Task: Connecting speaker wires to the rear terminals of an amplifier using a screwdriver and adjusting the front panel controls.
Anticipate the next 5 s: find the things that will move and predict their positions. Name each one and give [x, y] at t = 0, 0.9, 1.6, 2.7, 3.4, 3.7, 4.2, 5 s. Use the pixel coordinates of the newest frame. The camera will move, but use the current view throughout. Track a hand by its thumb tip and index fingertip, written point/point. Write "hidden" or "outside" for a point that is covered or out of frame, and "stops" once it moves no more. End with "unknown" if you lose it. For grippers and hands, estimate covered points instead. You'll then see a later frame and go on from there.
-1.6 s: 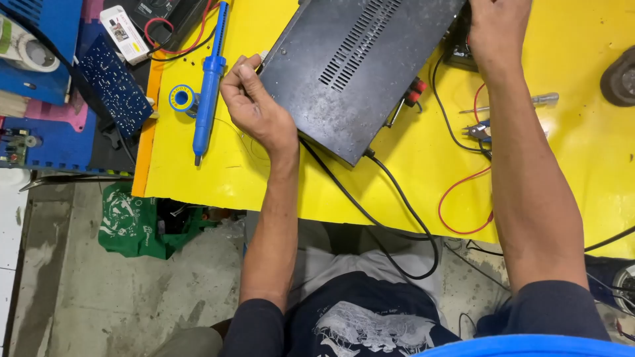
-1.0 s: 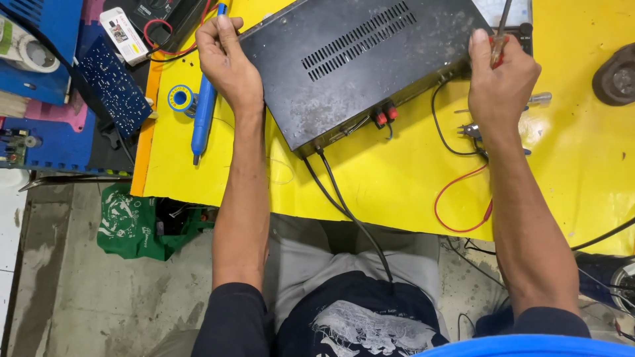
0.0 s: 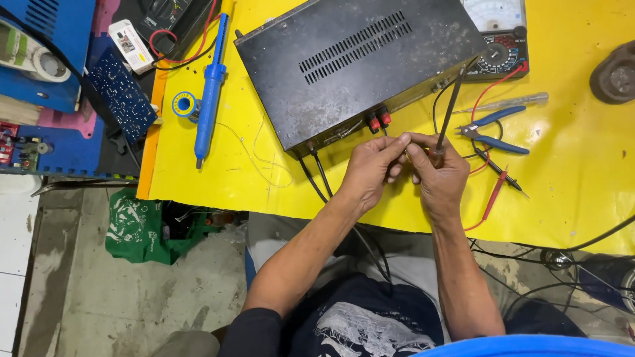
red-handled screwdriver: [442, 137] [455, 134] [455, 175] [457, 182] [472, 165] [478, 161] [489, 155] [489, 155]
left hand: [408, 133]/[407, 146] [425, 150]/[423, 134] [409, 112]/[418, 115] [420, 105]/[429, 108] [444, 96]/[451, 83] [447, 92]/[454, 79] [446, 89]/[452, 79] [442, 99]/[445, 88]
right hand: [408, 145]/[412, 134] [430, 131]/[427, 141] [460, 188]/[465, 176] [463, 194]/[466, 181] [475, 183]/[484, 176] [482, 178]/[494, 169] [507, 182]/[526, 176] [504, 184]/[524, 177]

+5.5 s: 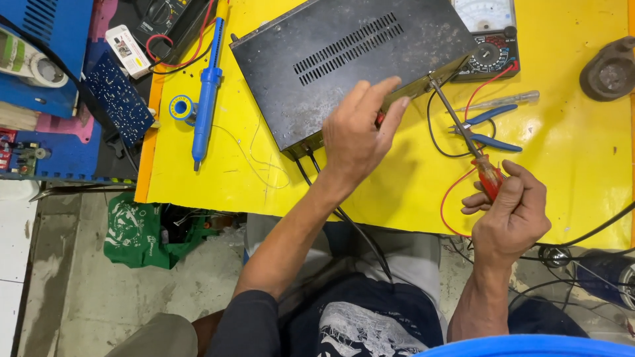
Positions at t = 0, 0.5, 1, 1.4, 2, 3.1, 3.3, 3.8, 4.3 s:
left hand: [405, 103]/[396, 83] [394, 98]/[381, 67] stops
right hand: [510, 179]/[507, 168] [493, 182]/[510, 170] [512, 180]/[510, 167] [491, 183]/[514, 176] [494, 182]/[507, 171] [489, 179]/[505, 175] [498, 177]/[491, 168] [488, 179]/[498, 172] [498, 181]/[483, 179]

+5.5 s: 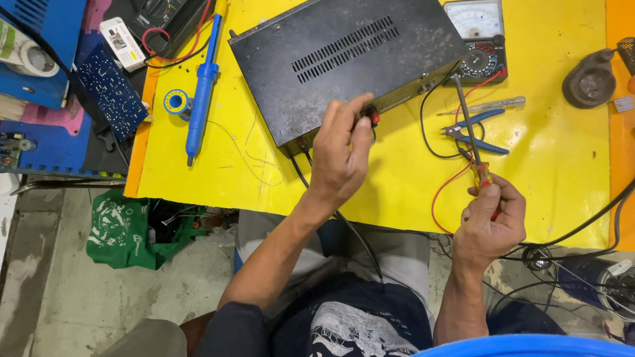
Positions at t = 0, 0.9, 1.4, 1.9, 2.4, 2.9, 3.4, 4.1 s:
red-handled screwdriver: [476, 158] [377, 175] [387, 188] [377, 202] [377, 203] [370, 201] [367, 198] [365, 196]
left hand: [365, 122]/[372, 101] [378, 186]/[384, 159] [380, 197]/[391, 187] [319, 148]/[330, 146] [322, 140]/[335, 140] [323, 137]/[336, 133] [323, 136]/[338, 131] [331, 149]/[347, 138]
right hand: [490, 186]/[487, 180] [374, 198]/[389, 188] [378, 200]/[393, 195] [384, 225]/[392, 208] [388, 224]/[389, 210] [378, 224]/[381, 210] [374, 224]/[380, 210] [399, 226]/[388, 211]

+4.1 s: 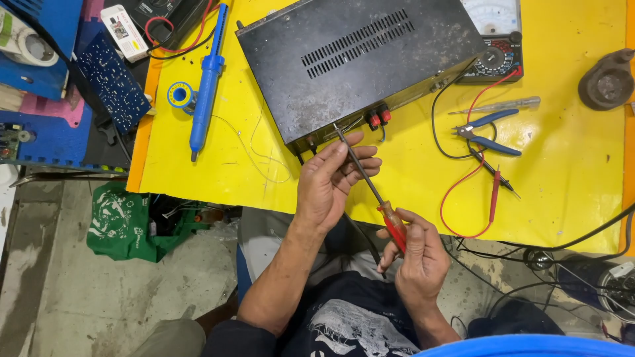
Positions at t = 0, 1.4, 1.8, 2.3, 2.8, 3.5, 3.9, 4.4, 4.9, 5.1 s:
red-handled screwdriver: [378, 197] [373, 195] [370, 196] [374, 195] [369, 196] [265, 179] [252, 149] [238, 117] stops
black speaker cable with blue wire end: [361, 234] [361, 234] [361, 234] [361, 234] [361, 234] [361, 234] [361, 234] [361, 234] [329, 187] [326, 186]
left hand: [345, 148]/[361, 137] [358, 146]/[360, 149] [360, 149]/[356, 148] [359, 147]/[359, 145] [358, 147]/[357, 144] [266, 138]/[270, 119] [253, 66]/[222, 33] [353, 124]/[338, 74] [348, 109]/[330, 63] [341, 112]/[325, 65]
right hand: [414, 230]/[401, 214] [392, 237]/[405, 217] [379, 242]/[404, 217] [378, 237]/[399, 214] [383, 230]/[390, 212] [402, 163]/[399, 158] [381, 145]/[386, 135] [397, 130]/[395, 129] [408, 134]/[404, 133] [407, 136]/[403, 135]

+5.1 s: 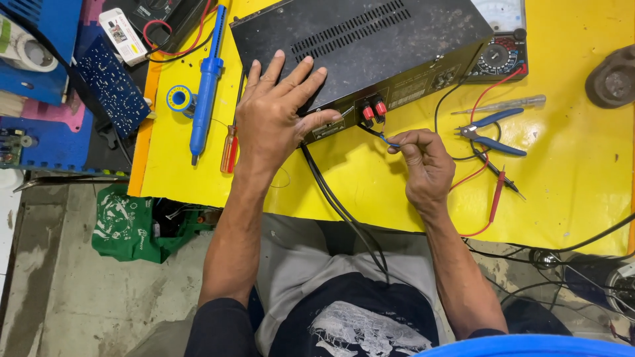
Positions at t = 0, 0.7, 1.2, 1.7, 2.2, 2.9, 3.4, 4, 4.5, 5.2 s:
black metal amplifier: [358, 53] [355, 60] [357, 61] [357, 61] [359, 57] [367, 59] [365, 65] [365, 66] [367, 64] [364, 57]
black speaker cable with blue wire end: [325, 193] [323, 199] [320, 193] [321, 193] [319, 186] [330, 188] [369, 239] [336, 199] [341, 200] [337, 163]
left hand: [339, 117]/[323, 71] [340, 130]/[325, 86] [381, 150]/[381, 143] [371, 135]/[372, 137] [364, 127]/[372, 139] [378, 126]/[388, 143] [365, 165]/[359, 142] [266, 79]/[273, 101] [294, 94]/[271, 85] [280, 68]/[258, 62]
right hand: [408, 141]/[403, 140] [401, 119]/[401, 111] [394, 124]/[398, 115] [404, 125]/[403, 118] [393, 127]/[389, 120] [398, 126]/[404, 111] [391, 130]/[399, 117] [395, 139]/[404, 127] [391, 137]/[396, 134] [414, 122]/[407, 118]

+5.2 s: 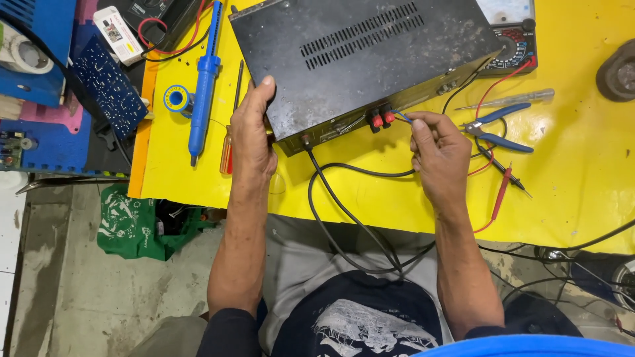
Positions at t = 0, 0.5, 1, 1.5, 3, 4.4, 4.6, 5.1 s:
black speaker cable with blue wire end: [337, 166] [323, 170] [391, 166] [388, 165] [392, 161] stops
left hand: [275, 69]/[254, 62] [272, 87]/[261, 83] [401, 138]/[388, 126] [383, 133]/[388, 131] [391, 130]/[384, 136] [388, 131]/[385, 128] [390, 133]/[388, 123] [392, 131]/[386, 120]
right hand: [416, 121]/[409, 118] [409, 117]/[407, 114] [400, 123]/[398, 117] [391, 131]/[392, 126] [400, 114]/[402, 116] [396, 113]/[396, 114] stops

